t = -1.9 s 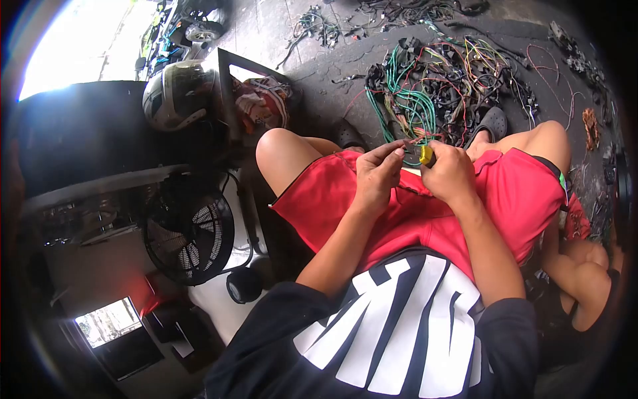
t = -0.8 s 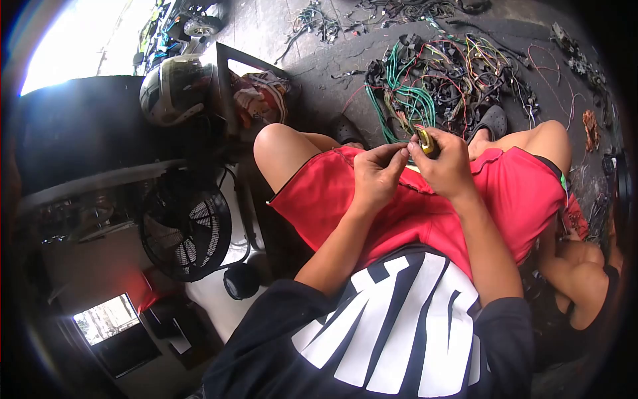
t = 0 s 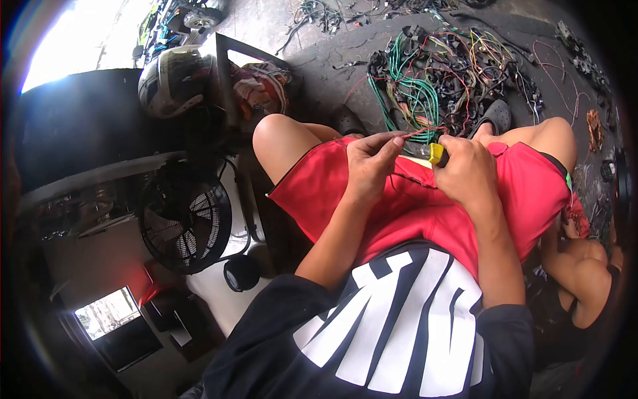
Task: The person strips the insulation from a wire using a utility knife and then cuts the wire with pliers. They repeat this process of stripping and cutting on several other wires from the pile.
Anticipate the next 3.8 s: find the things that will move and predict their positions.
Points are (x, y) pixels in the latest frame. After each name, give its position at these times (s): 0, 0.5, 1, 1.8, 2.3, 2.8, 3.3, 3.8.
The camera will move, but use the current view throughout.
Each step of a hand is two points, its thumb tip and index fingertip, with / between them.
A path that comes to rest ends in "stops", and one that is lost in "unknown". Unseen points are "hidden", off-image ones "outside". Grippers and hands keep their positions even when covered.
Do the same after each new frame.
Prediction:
yellow and black cutting pliers: (436, 154) (436, 154) (439, 151) (438, 155) (451, 143) (458, 137) (471, 134) (461, 137)
thin red wire: (415, 133) (418, 137) (417, 138) (417, 138) (414, 128) (423, 132) (431, 133) (423, 136)
left hand: (398, 140)/(404, 135) (405, 143)/(408, 136) (400, 143)/(403, 138) (399, 143)/(402, 138) (395, 142)/(401, 129) (408, 143)/(419, 134) (417, 145)/(418, 148) (412, 143)/(416, 138)
right hand: (440, 159)/(448, 154) (450, 159)/(449, 158) (449, 157)/(452, 154) (452, 160)/(450, 158) (434, 154)/(439, 155) (444, 119)/(442, 126) (452, 118)/(456, 123) (437, 128)/(442, 134)

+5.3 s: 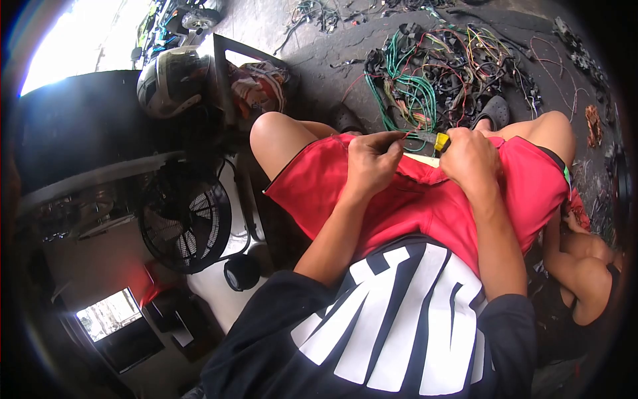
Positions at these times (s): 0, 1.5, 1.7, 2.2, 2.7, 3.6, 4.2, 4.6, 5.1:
yellow and black cutting pliers: (441, 143) (478, 126) (492, 120) (491, 128) (454, 116) (413, 124) (413, 127) (412, 128) (443, 103)
thin red wire: (409, 134) (425, 119) (435, 117) (452, 136) (415, 129) (396, 119) (398, 117) (399, 118) (387, 124)
left hand: (398, 141)/(400, 135) (396, 118)/(395, 111) (405, 123)/(402, 122) (442, 147)/(440, 147) (402, 130)/(407, 138) (387, 117)/(393, 119) (392, 120)/(395, 117) (393, 121)/(398, 120) (368, 134)/(375, 131)
right hand: (457, 145)/(455, 143) (460, 116)/(462, 121) (472, 109)/(472, 113) (469, 121)/(472, 124) (434, 103)/(436, 106) (423, 140)/(421, 116) (428, 133)/(422, 119) (427, 127)/(424, 125) (442, 108)/(443, 97)

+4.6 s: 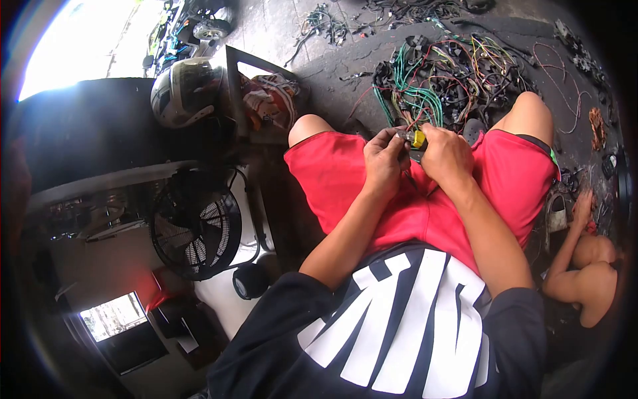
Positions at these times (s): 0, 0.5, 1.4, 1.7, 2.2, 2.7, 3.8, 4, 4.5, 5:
yellow and black cutting pliers: (418, 140) (447, 115) (411, 148) (416, 144) (412, 153) (421, 148) (436, 132) (423, 145) (419, 148) (418, 148)
thin red wire: (406, 130) (393, 136) (400, 134) (400, 130) (399, 135) (406, 139) (409, 134) stops
left hand: (400, 133)/(404, 132) (376, 146)/(383, 143) (392, 145)/(399, 136) (390, 143)/(397, 135) (387, 142)/(395, 137) (398, 142)/(405, 147) (398, 146)/(409, 137) (393, 143)/(403, 138) (399, 145)/(409, 134) (399, 147)/(409, 134)
right hand: (432, 139)/(430, 136) (446, 119)/(447, 109) (422, 149)/(422, 148) (426, 146)/(426, 144) (423, 156)/(421, 152) (432, 152)/(431, 150) (446, 138)/(441, 132) (435, 149)/(432, 145) (430, 152)/(429, 149) (429, 152)/(427, 149)

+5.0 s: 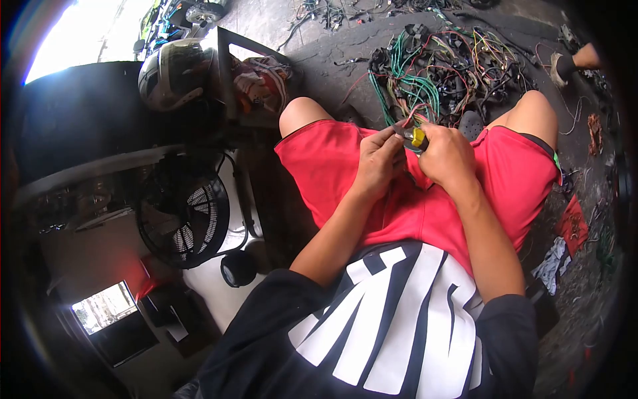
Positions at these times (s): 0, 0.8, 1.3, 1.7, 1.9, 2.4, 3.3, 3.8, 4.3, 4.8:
yellow and black cutting pliers: (418, 137) (463, 107) (427, 138) (428, 138) (434, 133) (454, 121) (425, 133) (473, 102) (432, 127) (445, 121)
thin red wire: (407, 121) (403, 125) (408, 132) (410, 134) (407, 118) (426, 128) (415, 117) (406, 127) (414, 123) (419, 129)
left hand: (399, 134)/(409, 122) (395, 137)/(405, 124) (398, 136)/(408, 131) (402, 130)/(412, 134) (395, 128)/(409, 128) (419, 133)/(425, 129) (412, 130)/(417, 121) (398, 137)/(405, 130) (408, 136)/(411, 127) (410, 140)/(414, 132)
right hand: (430, 141)/(427, 139) (456, 118)/(454, 107) (433, 147)/(430, 136) (436, 146)/(434, 139) (426, 140)/(428, 136) (435, 114)/(436, 116) (432, 137)/(433, 132) (465, 108)/(468, 107) (418, 128)/(421, 119) (426, 124)/(427, 128)

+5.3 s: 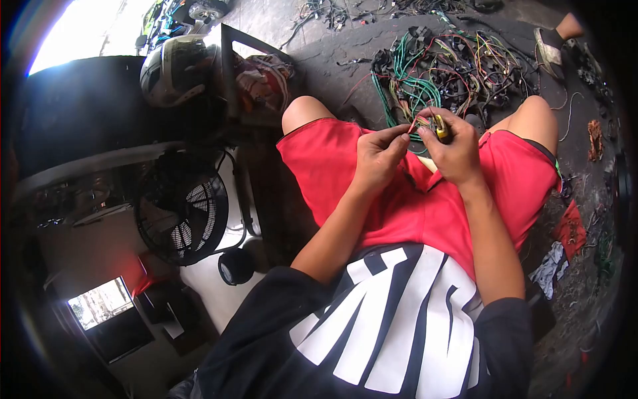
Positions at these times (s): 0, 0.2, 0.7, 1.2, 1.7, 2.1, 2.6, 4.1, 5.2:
yellow and black cutting pliers: (440, 128) (436, 131) (433, 133) (425, 140) (426, 140) (469, 108) (427, 139) (450, 125) (443, 127)
right hand: (422, 128)/(424, 114) (419, 131)/(421, 121) (423, 136)/(428, 132) (435, 143)/(435, 139) (434, 143)/(434, 142) (465, 113)/(463, 111) (434, 141)/(434, 139) (430, 129)/(431, 129) (428, 130)/(430, 136)

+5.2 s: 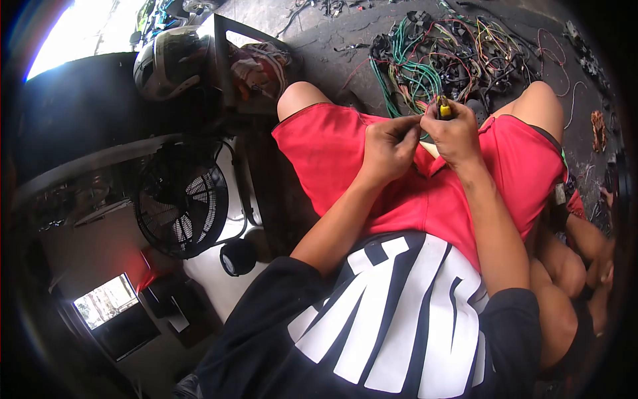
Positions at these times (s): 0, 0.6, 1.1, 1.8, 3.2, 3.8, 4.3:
yellow and black cutting pliers: (445, 110) (448, 119) (459, 108) (450, 114) (445, 113) (432, 125) (431, 127)
thin red wire: (421, 116) (415, 107) (422, 110) (413, 107) (416, 116) (409, 110) (411, 109)
left hand: (416, 126)/(420, 116) (407, 114)/(413, 108) (413, 120)/(418, 116) (400, 113)/(408, 113) (409, 118)/(414, 118) (402, 111)/(405, 109) (399, 113)/(404, 110)
right hand: (429, 113)/(431, 119) (428, 106)/(428, 112) (442, 94)/(442, 98) (431, 102)/(433, 110) (423, 108)/(425, 110) (433, 129)/(440, 123) (435, 129)/(442, 129)

